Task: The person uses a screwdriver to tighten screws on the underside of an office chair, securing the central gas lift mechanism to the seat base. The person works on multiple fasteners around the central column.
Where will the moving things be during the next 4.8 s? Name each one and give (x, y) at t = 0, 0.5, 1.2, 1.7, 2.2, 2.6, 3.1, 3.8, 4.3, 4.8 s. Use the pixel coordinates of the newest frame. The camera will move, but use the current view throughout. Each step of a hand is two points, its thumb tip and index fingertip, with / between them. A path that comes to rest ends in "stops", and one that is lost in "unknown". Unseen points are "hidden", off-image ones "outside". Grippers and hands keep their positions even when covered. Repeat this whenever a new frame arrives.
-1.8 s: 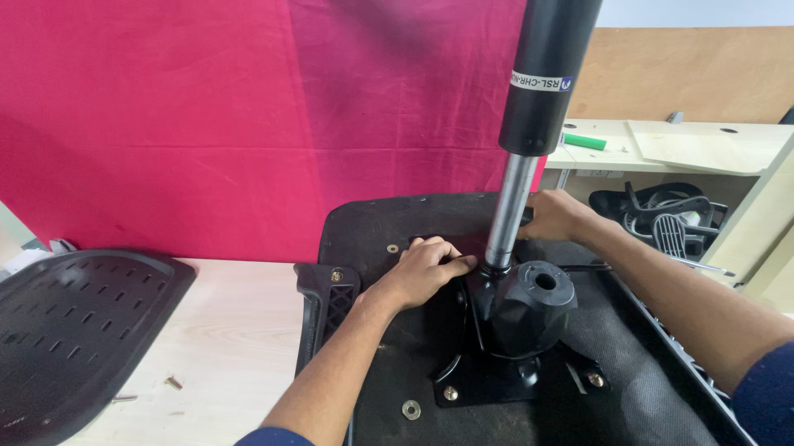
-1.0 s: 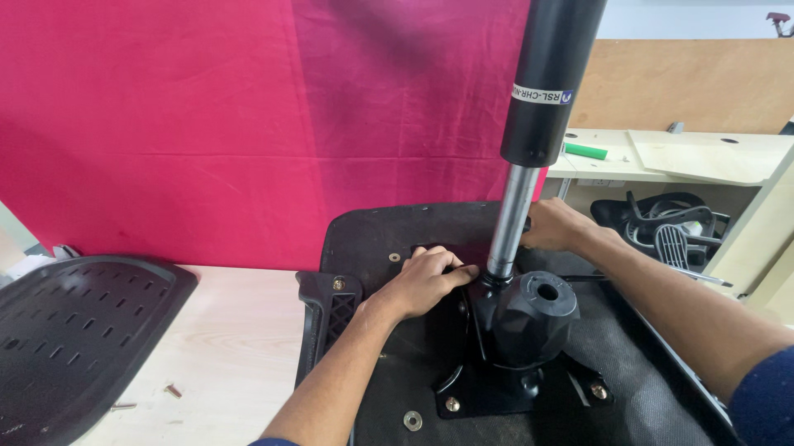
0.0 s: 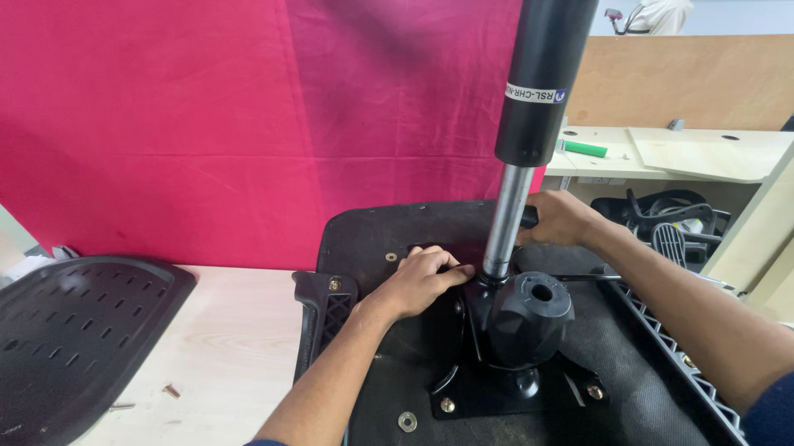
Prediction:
black-handled screwdriver: (530, 217) (521, 221) (599, 183) (611, 164) (572, 150) (564, 152) (555, 150) stops
left hand: (473, 271)/(460, 277) (471, 273)/(461, 278) (482, 229)/(474, 230) (508, 217)/(517, 218) (514, 226)/(522, 225) (522, 230)/(521, 229) (516, 226)/(516, 227) (507, 239)/(515, 229) stops
right hand: (514, 243)/(509, 218) (510, 238)/(508, 209) (561, 118)/(572, 129) (648, 91)/(652, 101) (606, 99)/(603, 93) (587, 101)/(593, 95) (597, 92)/(582, 63) (586, 99)/(597, 75) (578, 98)/(609, 79) (588, 100)/(594, 70)

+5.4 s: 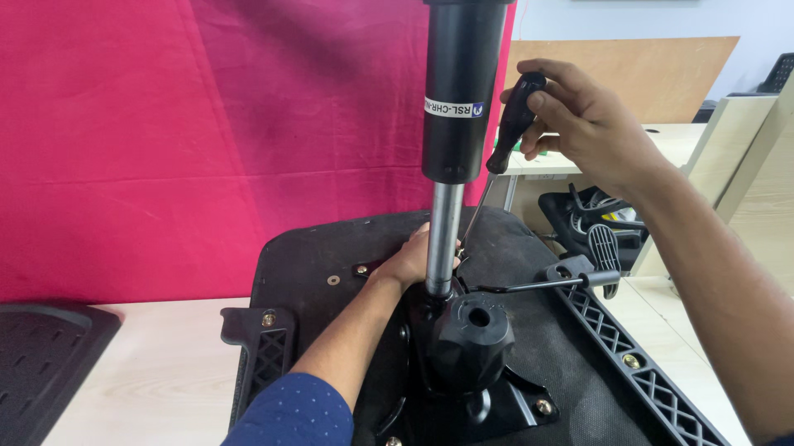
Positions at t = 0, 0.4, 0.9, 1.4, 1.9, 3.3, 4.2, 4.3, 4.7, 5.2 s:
black-handled screwdriver: (498, 162) (501, 167) (486, 169) (498, 169) (497, 171) (498, 172) (515, 172) (514, 170) (502, 167) (496, 165)
right hand: (537, 98)/(521, 70) (525, 108)/(556, 86) (514, 116)/(503, 83) (540, 101)/(523, 84) (522, 106)/(546, 101) (522, 111)/(540, 93) (546, 111)/(573, 93) (546, 114)/(568, 79) (535, 102)/(544, 86) (531, 103)/(513, 73)

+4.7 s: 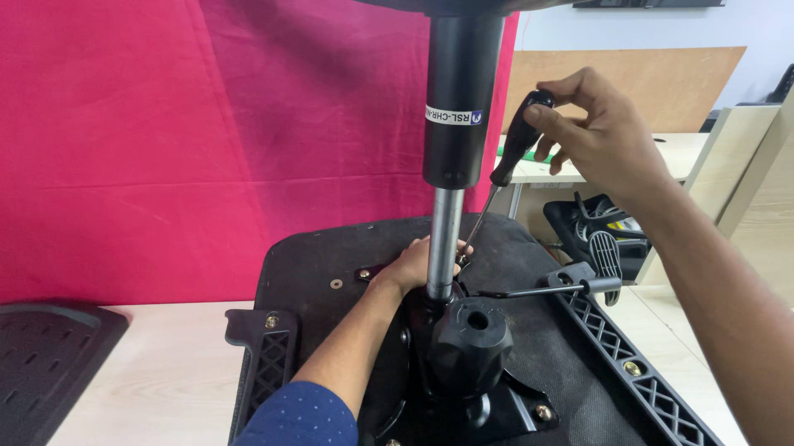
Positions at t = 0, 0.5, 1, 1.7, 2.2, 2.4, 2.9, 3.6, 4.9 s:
right hand: (535, 113)/(544, 97) (531, 113)/(514, 84) (526, 112)/(547, 74) (553, 104)/(552, 87) (518, 119)/(519, 80) (517, 115)/(542, 92) (530, 100)/(513, 80) (523, 114)/(509, 93) (520, 100)/(543, 85)

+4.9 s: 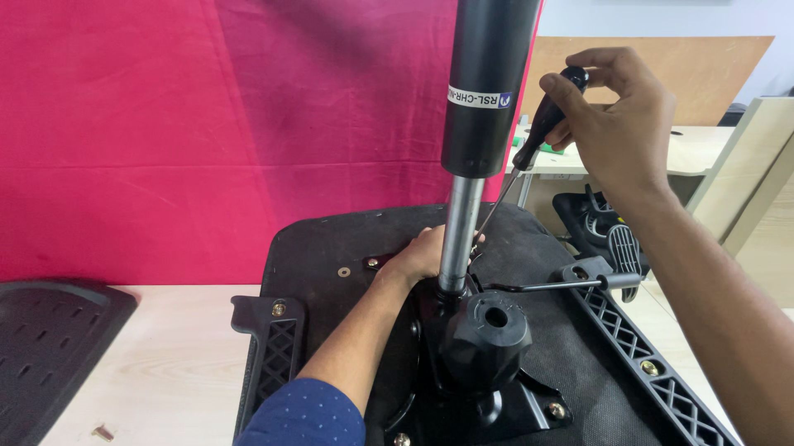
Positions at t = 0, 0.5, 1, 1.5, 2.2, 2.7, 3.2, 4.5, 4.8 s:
black-handled screwdriver: (525, 157) (527, 156) (527, 156) (530, 163) (522, 162) (514, 161) (515, 156) (540, 170) (525, 164)
right hand: (549, 82)/(574, 66) (550, 82)/(572, 66) (564, 98)/(579, 62) (565, 103)/(588, 66) (557, 94)/(582, 76) (538, 90)/(567, 81) (564, 89)/(546, 64) (567, 104)/(604, 99) (579, 99)/(559, 68)

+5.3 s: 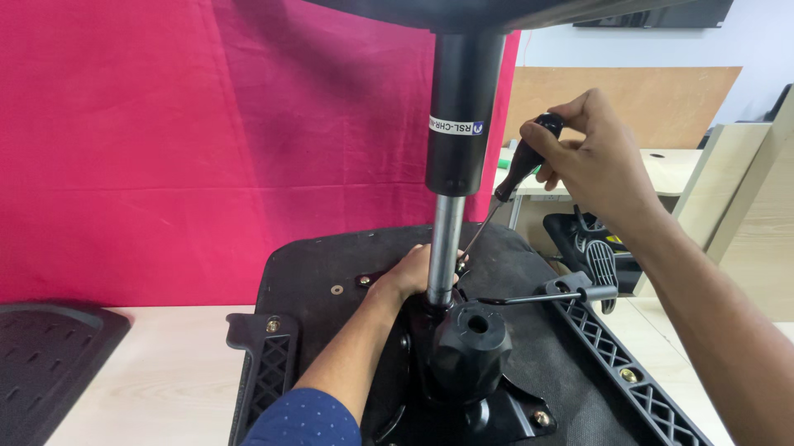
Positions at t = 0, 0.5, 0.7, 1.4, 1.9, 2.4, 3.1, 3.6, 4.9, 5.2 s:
black-handled screwdriver: (506, 188) (501, 187) (513, 194) (505, 180) (508, 185) (519, 191) (557, 227) (511, 282) (567, 353) (570, 324)
left hand: (458, 279)/(463, 259) (457, 279)/(462, 262) (458, 278)/(462, 252) (458, 281)/(462, 251) (457, 281)/(467, 255) (459, 280)/(462, 254) (454, 270)/(458, 263) (430, 275)/(421, 311) (468, 296)/(457, 273) (459, 300)/(448, 296)
right hand: (528, 126)/(555, 119) (536, 139)/(531, 108) (531, 143)/(573, 132) (539, 128)/(527, 94) (529, 140)/(557, 121) (541, 98)/(543, 117) (546, 169)/(574, 199) (473, 298)/(466, 284) (506, 400)/(482, 303) (523, 360)/(527, 284)

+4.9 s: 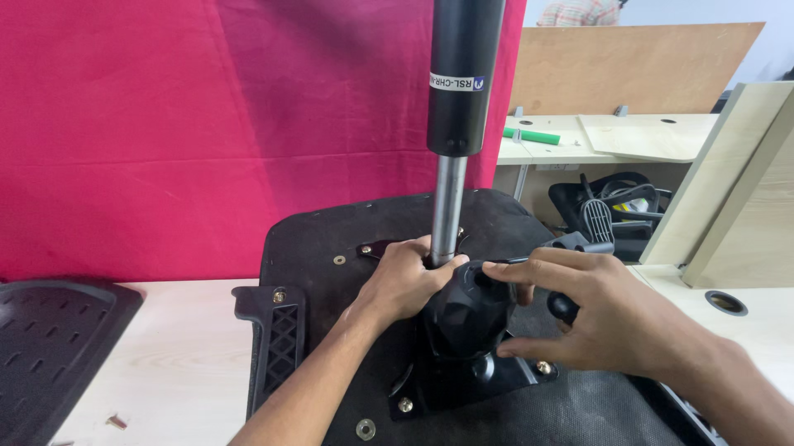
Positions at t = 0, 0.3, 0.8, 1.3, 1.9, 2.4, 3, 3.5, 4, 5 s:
black-handled screwdriver: (564, 307) (568, 281) (560, 288) (558, 293) (553, 302) hidden hidden (729, 437) (666, 423) (645, 400)
left hand: (467, 259)/(456, 237) (458, 263)/(447, 260) (373, 229)/(393, 217) (375, 252)/(377, 219) (376, 275)/(362, 244) (422, 295)/(401, 351) (428, 299)/(400, 366) (418, 291)/(388, 293) (346, 332)/(293, 302) (411, 392)/(333, 335)
right hand: (505, 354)/(481, 264) (521, 317)/(526, 245) (513, 310)/(517, 248) (513, 313)/(519, 265) (517, 317)/(524, 283) (505, 274)/(516, 257) (500, 280)/(521, 267) (517, 335)/(519, 293) (461, 390)/(509, 340) (456, 380)/(511, 351)

